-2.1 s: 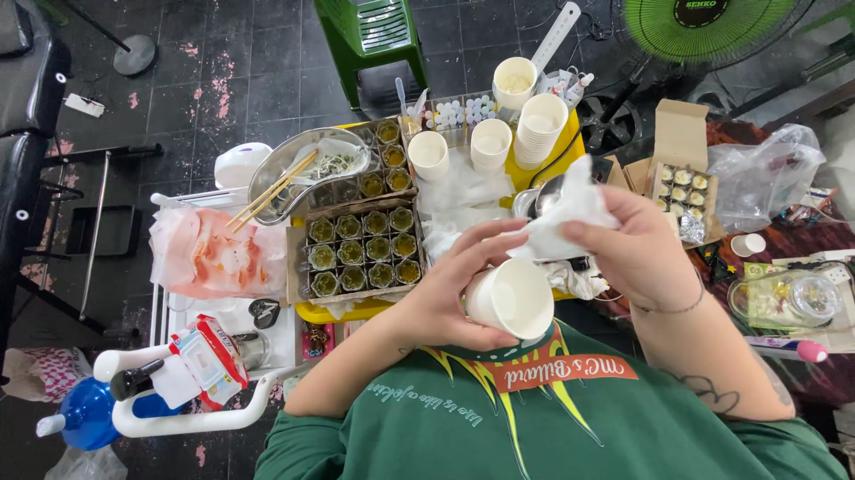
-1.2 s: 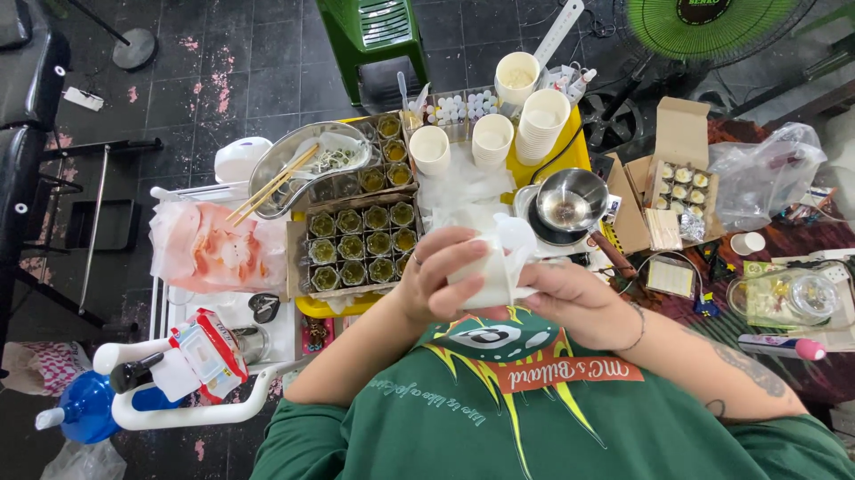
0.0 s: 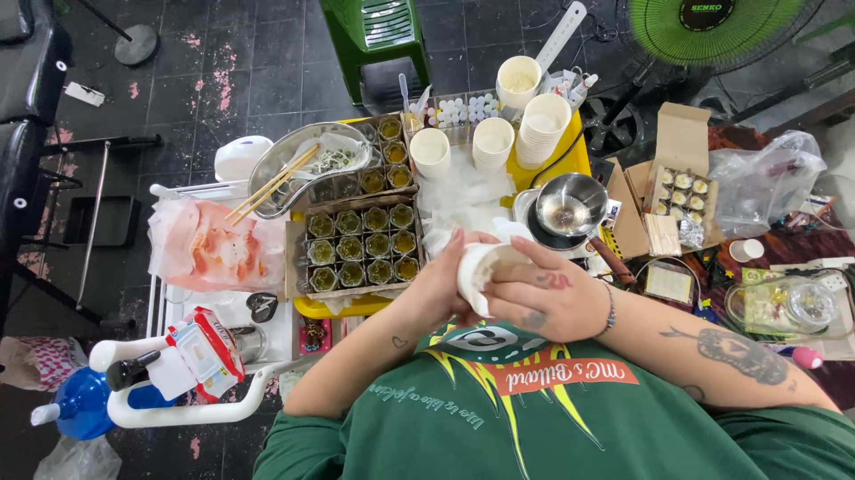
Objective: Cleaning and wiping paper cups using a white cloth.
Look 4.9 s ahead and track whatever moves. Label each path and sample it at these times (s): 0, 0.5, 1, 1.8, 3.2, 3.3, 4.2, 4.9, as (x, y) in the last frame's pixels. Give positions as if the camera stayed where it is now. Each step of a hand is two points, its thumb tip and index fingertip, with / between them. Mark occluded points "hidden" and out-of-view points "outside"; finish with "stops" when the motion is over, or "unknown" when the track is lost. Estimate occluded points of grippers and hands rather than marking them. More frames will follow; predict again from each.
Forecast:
white cloth: (490, 271) (515, 245) (532, 256) (527, 255) (543, 241) (543, 241) (611, 263) (620, 267)
white paper cup: (486, 276) (494, 280) (513, 280) (506, 271) (502, 274) (503, 274) (440, 129) (439, 144)
white paper cup: (493, 139) (493, 139) (493, 139) (493, 139) (493, 139) (493, 139) (493, 139) (533, 107)
left hand: (444, 234)/(487, 227) (494, 314)/(490, 240) (530, 327)/(506, 258) (515, 324)/(486, 241) (478, 285)/(507, 226) (494, 285)/(516, 231) (448, 153)/(427, 131) (483, 156)/(500, 127)
right hand: (507, 304)/(483, 300) (516, 316)/(513, 301) (527, 313)/(531, 295) (517, 321)/(509, 297) (530, 307)/(523, 296) (537, 304)/(520, 299) (627, 276)/(614, 264) (638, 278)/(621, 266)

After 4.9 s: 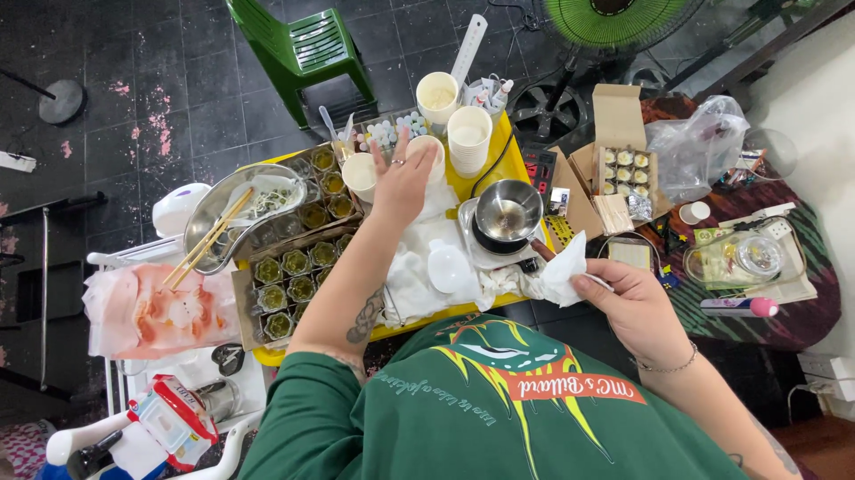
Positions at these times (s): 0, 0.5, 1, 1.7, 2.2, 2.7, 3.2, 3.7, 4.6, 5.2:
white cloth: (564, 272) (558, 273) (544, 197) (455, 239) (484, 273) (490, 256) (496, 247) (508, 262) (486, 262) (551, 266)
white paper cup: (426, 153) (419, 144) (431, 262) (443, 338) (437, 338) (471, 335) (469, 311) (481, 320) (440, 283) (351, 173)
left hand: (420, 177)/(431, 147) (423, 166)/(427, 157) (441, 246)/(430, 252) (478, 329)/(475, 317) (488, 330)/(478, 308) (465, 326)/(482, 329) (496, 320)/(478, 307) (477, 322)/(489, 327) (457, 294)/(456, 286) (369, 190)/(366, 188)
right hand: (582, 281)/(566, 271) (575, 283)/(559, 272) (553, 212)/(554, 196) (475, 253)/(449, 251) (477, 289)/(465, 255) (507, 284)/(478, 257) (494, 289)/(487, 239) (526, 274)/(487, 243) (497, 292)/(489, 279) (577, 264)/(564, 252)

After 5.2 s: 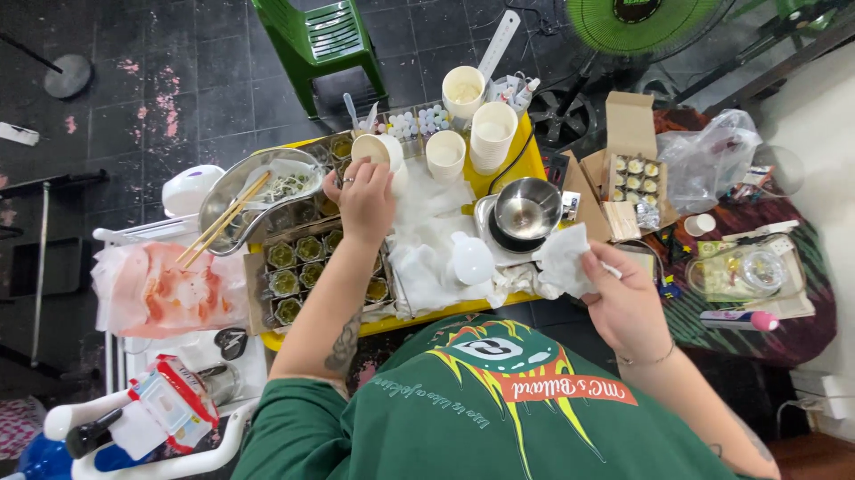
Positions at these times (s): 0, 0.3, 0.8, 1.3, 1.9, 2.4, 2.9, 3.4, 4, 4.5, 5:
white cloth: (566, 260) (558, 269) (552, 271) (534, 277) hidden hidden hidden hidden (518, 289) (483, 276) (475, 263)
white paper cup: (445, 152) (445, 152) (446, 153) (439, 150) (408, 220) (423, 223) (421, 215) (427, 216) (406, 224) (440, 284) (432, 304)
left hand: (388, 175)/(386, 174) (405, 179)/(389, 171) (435, 177)/(449, 170) (448, 181)/(435, 174) (427, 227)/(424, 194) (437, 225)/(442, 199) (427, 220)/(440, 195) (426, 218)/(438, 196) (437, 232)/(399, 195) (456, 284)/(451, 214) (466, 303)/(428, 271)
right hand: (593, 259)/(580, 247) (586, 270)/(572, 256) (581, 269)/(565, 254) (543, 267)/(535, 243) (433, 288)/(442, 234) (435, 282)/(445, 246) (437, 280)/(449, 233) (439, 281)/(447, 235) (527, 292)/(507, 236) (497, 283)/(489, 284) (479, 294)/(463, 239)

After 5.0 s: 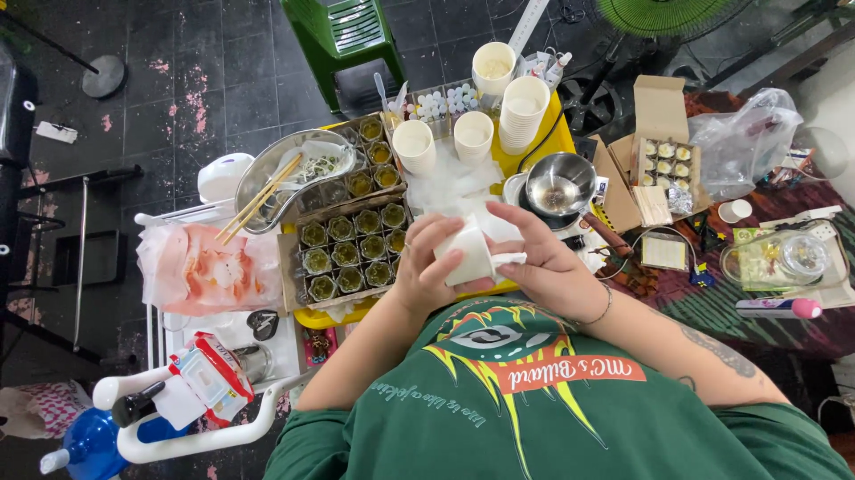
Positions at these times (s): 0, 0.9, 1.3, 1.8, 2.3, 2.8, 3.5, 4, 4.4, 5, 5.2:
white cloth: (500, 240) (475, 248) (429, 277) (465, 284) (473, 252) (471, 278) (466, 264) (465, 255) (469, 245) (476, 229) (472, 228)
white paper cup: (466, 253) (441, 247) (424, 240) (462, 281) (454, 252) (440, 244) (460, 246) (452, 253) (458, 250) stops
left hand: (490, 280)/(454, 244) (461, 268)/(425, 232) (401, 239)/(416, 216) (454, 235)/(475, 257) (434, 225)/(456, 233) (422, 251)/(427, 220) (426, 231)/(466, 231) (424, 228)/(466, 249) (427, 244)/(455, 233) (428, 270)/(442, 225) (463, 287)/(440, 222)
right hand: (503, 271)/(488, 216) (472, 259)/(452, 213) (440, 302)/(424, 242) (499, 315)/(457, 320) (490, 290)/(457, 264) (473, 292)/(456, 235) (463, 307)/(473, 287) (474, 290)/(456, 291) (484, 289)/(462, 291) (485, 286)/(475, 281) (488, 285)/(479, 284)

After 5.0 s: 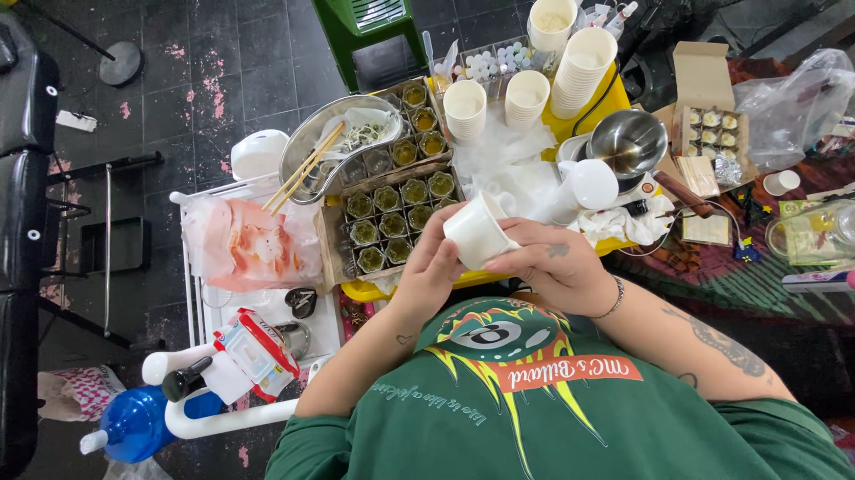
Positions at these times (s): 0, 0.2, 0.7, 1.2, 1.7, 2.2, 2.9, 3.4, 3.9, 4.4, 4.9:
white cloth: (496, 208) (492, 207) (488, 223) (587, 240) (634, 218) (622, 213) (621, 218) (547, 221) hidden hidden hidden
white paper cup: (478, 233) (484, 233) (480, 244) (536, 261) (439, 96) stops
white paper cup: (526, 93) (526, 93) (526, 93) (526, 93) (526, 93) (526, 93) (530, 46) (502, 108) (506, 106) (506, 91) (512, 96)
left hand: (447, 251)/(460, 205) (484, 268)/(458, 202) (485, 284)/(465, 198) (507, 285)/(500, 270) (443, 127)/(439, 124) (474, 123)/(476, 109) (493, 117)/(486, 115) (468, 174)/(473, 135) (472, 163)/(493, 134) (473, 162)/(496, 136) (478, 162)/(503, 141)
right hand: (505, 267)/(495, 262) (509, 265)/(500, 265) (512, 278)/(503, 282) (585, 262)/(577, 255) (628, 235)/(628, 189) (643, 204)/(611, 180) (635, 224)/(632, 213) (519, 252)/(518, 174) (486, 230)/(497, 190) (486, 237)/(493, 184) (487, 237)/(494, 189)

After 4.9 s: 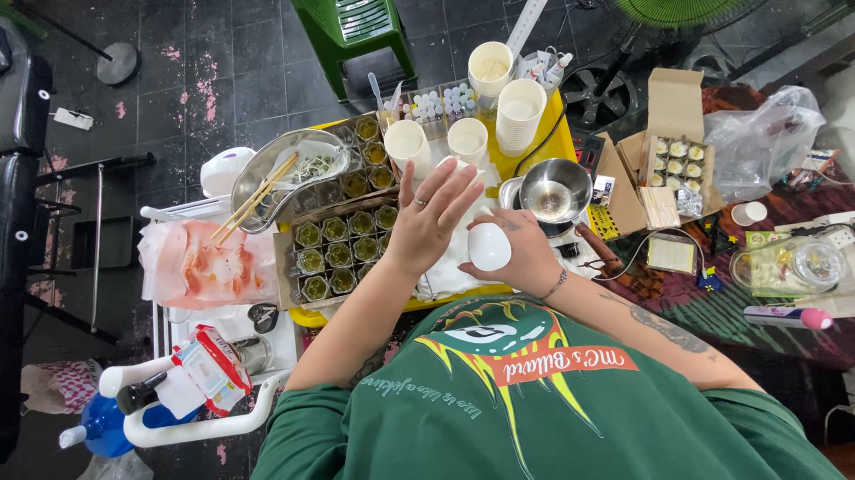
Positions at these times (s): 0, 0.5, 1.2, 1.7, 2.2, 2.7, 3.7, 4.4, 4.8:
white cloth: hidden (536, 208) hidden hidden hidden hidden (470, 290) hidden hidden
white paper cup: (457, 184) (441, 194) (420, 270) (398, 276) (424, 261) (442, 266) (443, 269) (444, 296) (474, 300)
left hand: (457, 202)/(479, 185) (453, 216)/(435, 175) (434, 266)/(431, 220) (399, 281)/(400, 240) (406, 231)/(429, 223) (409, 219)/(442, 223) (458, 287)/(437, 227) (478, 327)/(440, 256) (448, 261)/(487, 269)
right hand: (465, 273)/(473, 227) (531, 243)/(520, 201) (469, 288)/(451, 281) (450, 330)/(420, 285) (464, 337)/(434, 276) (457, 311)/(441, 287) (469, 314)/(460, 278) (480, 320)/(465, 298) (506, 314)/(477, 310)

